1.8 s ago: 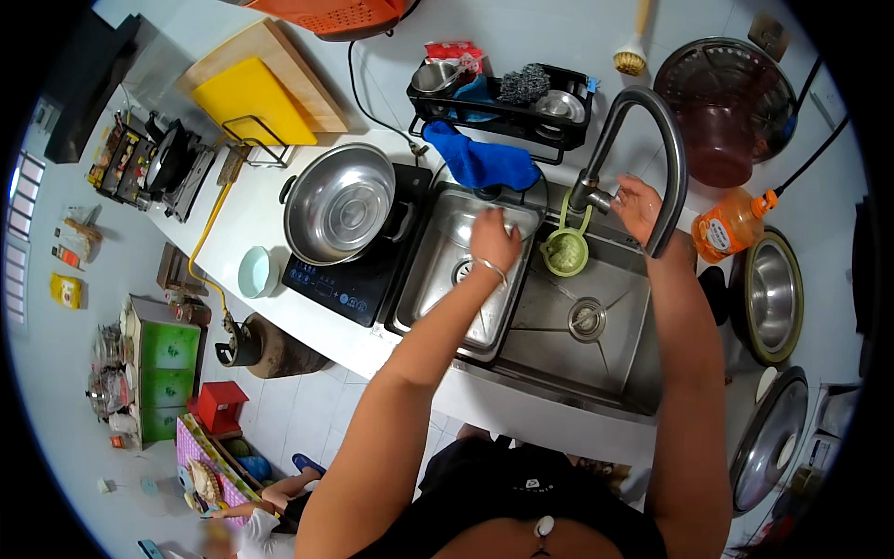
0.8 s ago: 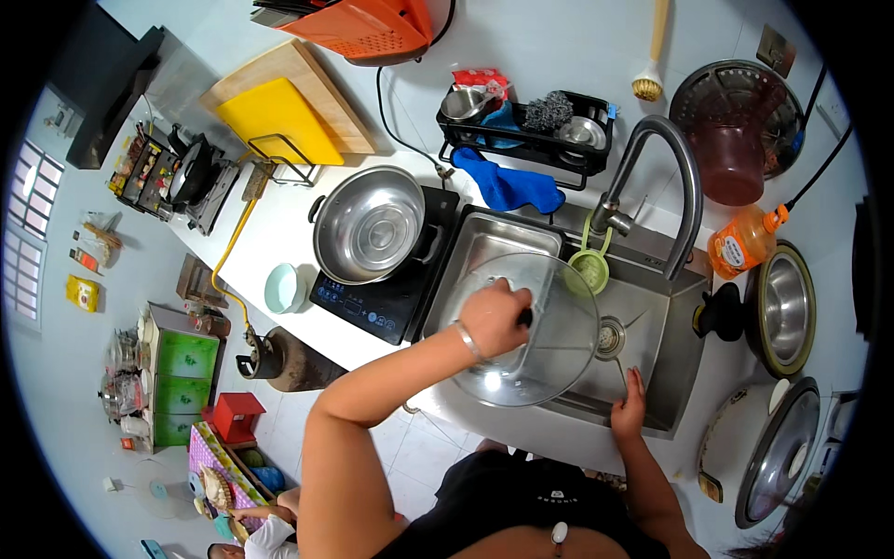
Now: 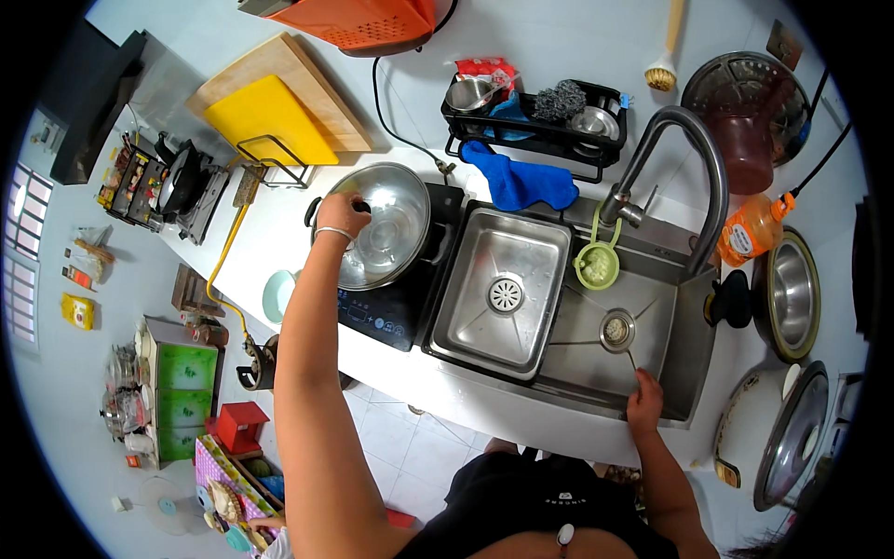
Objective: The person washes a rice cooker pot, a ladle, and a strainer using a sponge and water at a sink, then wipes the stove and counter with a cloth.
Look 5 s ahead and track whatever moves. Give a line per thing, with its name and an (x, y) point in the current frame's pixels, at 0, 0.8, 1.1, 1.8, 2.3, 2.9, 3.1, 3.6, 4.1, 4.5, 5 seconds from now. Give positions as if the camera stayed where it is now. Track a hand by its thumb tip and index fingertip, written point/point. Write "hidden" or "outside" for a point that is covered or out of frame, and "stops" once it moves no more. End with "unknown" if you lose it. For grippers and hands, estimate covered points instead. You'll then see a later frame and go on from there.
blue and dark grey cloth: (517, 180) (508, 203) (393, 366) (341, 343) (535, 409) (638, 439) (664, 436) (665, 434) (665, 434) (661, 436) (716, 368)
left hand: (364, 216)/(362, 201) (473, 215)/(484, 198) (344, 381)/(353, 348) (370, 341)/(341, 325) (576, 441)/(564, 396) (468, 398)/(453, 370) (474, 398)/(463, 369) (471, 402)/(460, 371) (554, 373)/(569, 383) (585, 287)/(569, 298) (488, 379)/(482, 349)
right hand: (640, 392)/(638, 373) (636, 387)/(633, 384) (635, 384)/(633, 383) (640, 384)/(637, 382) (635, 388)/(634, 377) (608, 448)/(630, 419) (645, 433)/(670, 412) (691, 458)/(697, 446) (603, 417)/(611, 389) (642, 451)/(666, 424) (700, 367)/(723, 356)

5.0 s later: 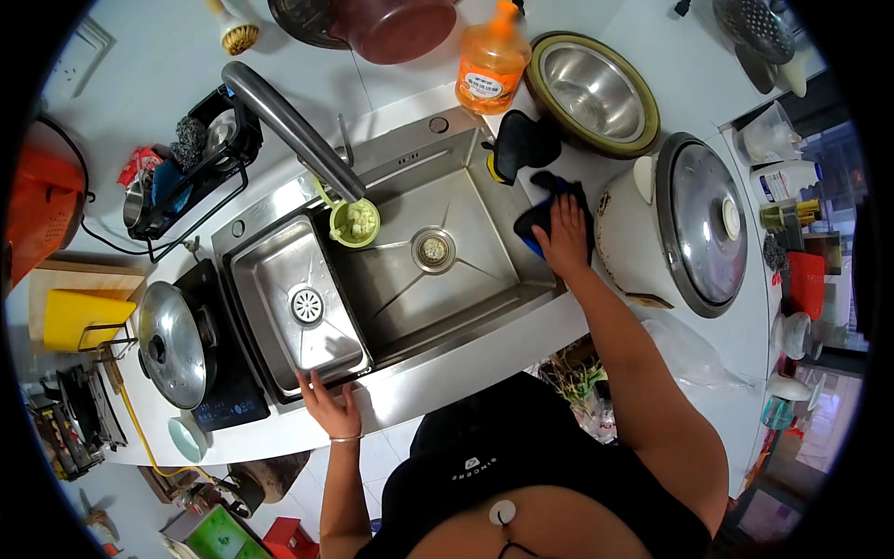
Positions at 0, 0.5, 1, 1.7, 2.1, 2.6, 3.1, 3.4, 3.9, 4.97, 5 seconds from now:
blue and dark grey cloth: (555, 215) (569, 172) (531, 193) (292, 178) (253, 199) (283, 207) (259, 273) (288, 356) (205, 313) (197, 231) (195, 231)
left hand: (343, 387)/(314, 371) (350, 390)/(321, 377) (350, 387)/(325, 373) (354, 380)/(324, 368) (354, 383)/(326, 372) (355, 377)/(326, 365) (350, 376)/(320, 366) (293, 318)/(244, 295) (214, 313)/(205, 304) (187, 238)/(179, 225) (184, 237)/(176, 226)
right hand: (537, 226)/(557, 198) (546, 170)/(569, 161) (537, 220)/(537, 204) (300, 182)/(300, 157) (274, 205)/(260, 191) (306, 204)/(311, 196) (266, 221)/(279, 227) (294, 311)/(286, 292) (278, 233)/(270, 226) (405, 188)/(405, 168) (432, 177)/(437, 154)

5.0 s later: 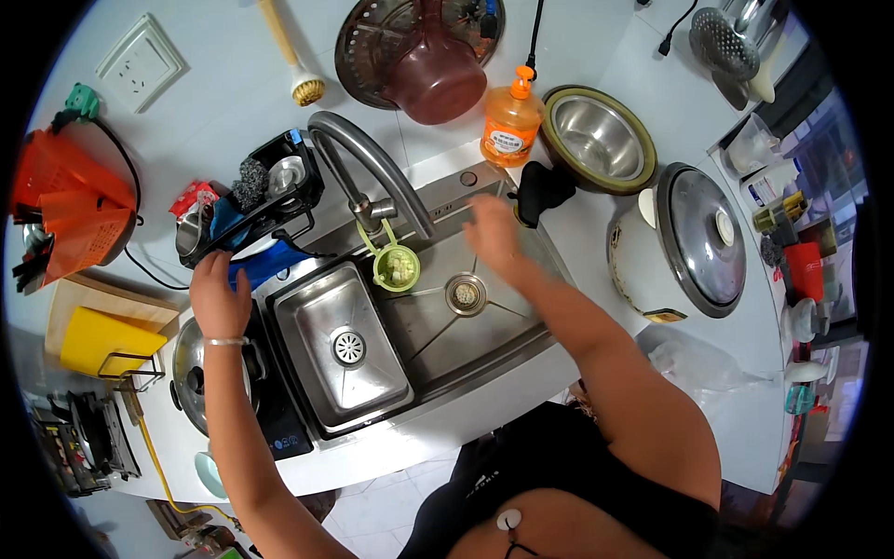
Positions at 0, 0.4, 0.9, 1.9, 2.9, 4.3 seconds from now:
blue and dark grey cloth: (268, 260) (264, 305) stops
yellow and dark grey cloth: (541, 193) (537, 187) (364, 328) (271, 278) (260, 272) (260, 272)
small green strainer cup: (397, 268) (397, 268) (397, 268) (397, 268) (393, 268) (378, 268)
left hand: (240, 272)/(232, 260) (353, 322)/(352, 316) (350, 346)/(339, 322) (277, 242)/(261, 259) (436, 359)/(431, 346) (367, 291)/(373, 294)
right hand: (466, 223)/(471, 203) (518, 209)/(514, 200) (387, 274)/(376, 273) (271, 239)/(269, 229) (415, 263)/(408, 254) (426, 254)/(422, 250)

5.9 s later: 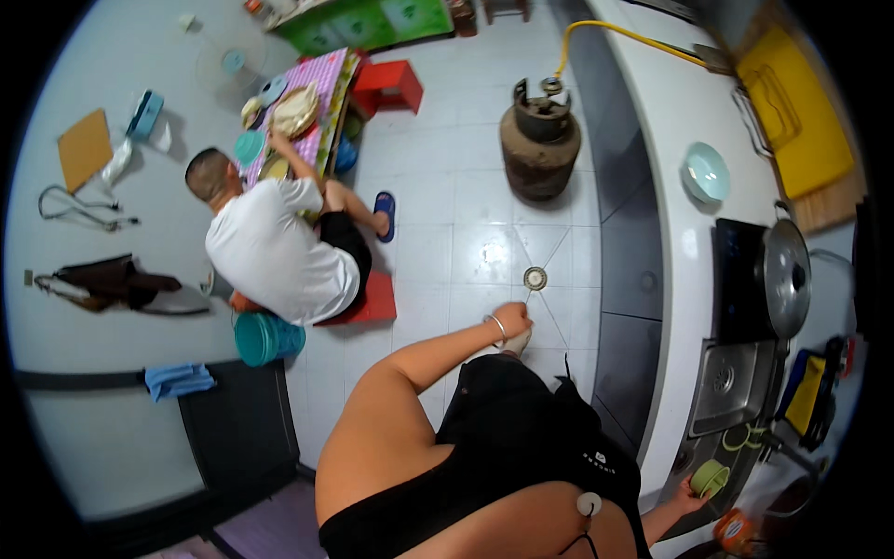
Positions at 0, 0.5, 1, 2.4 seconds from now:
small green strainer cup: (710, 479) (750, 418) (728, 431) (607, 272)
left hand: (534, 323)/(526, 320) (426, 359)/(421, 355) (426, 308)/(425, 308) (419, 449)/(419, 453)
right hand: (711, 489)/(711, 481) (753, 426)/(753, 416) (730, 443)/(732, 436) (621, 273)/(613, 263)

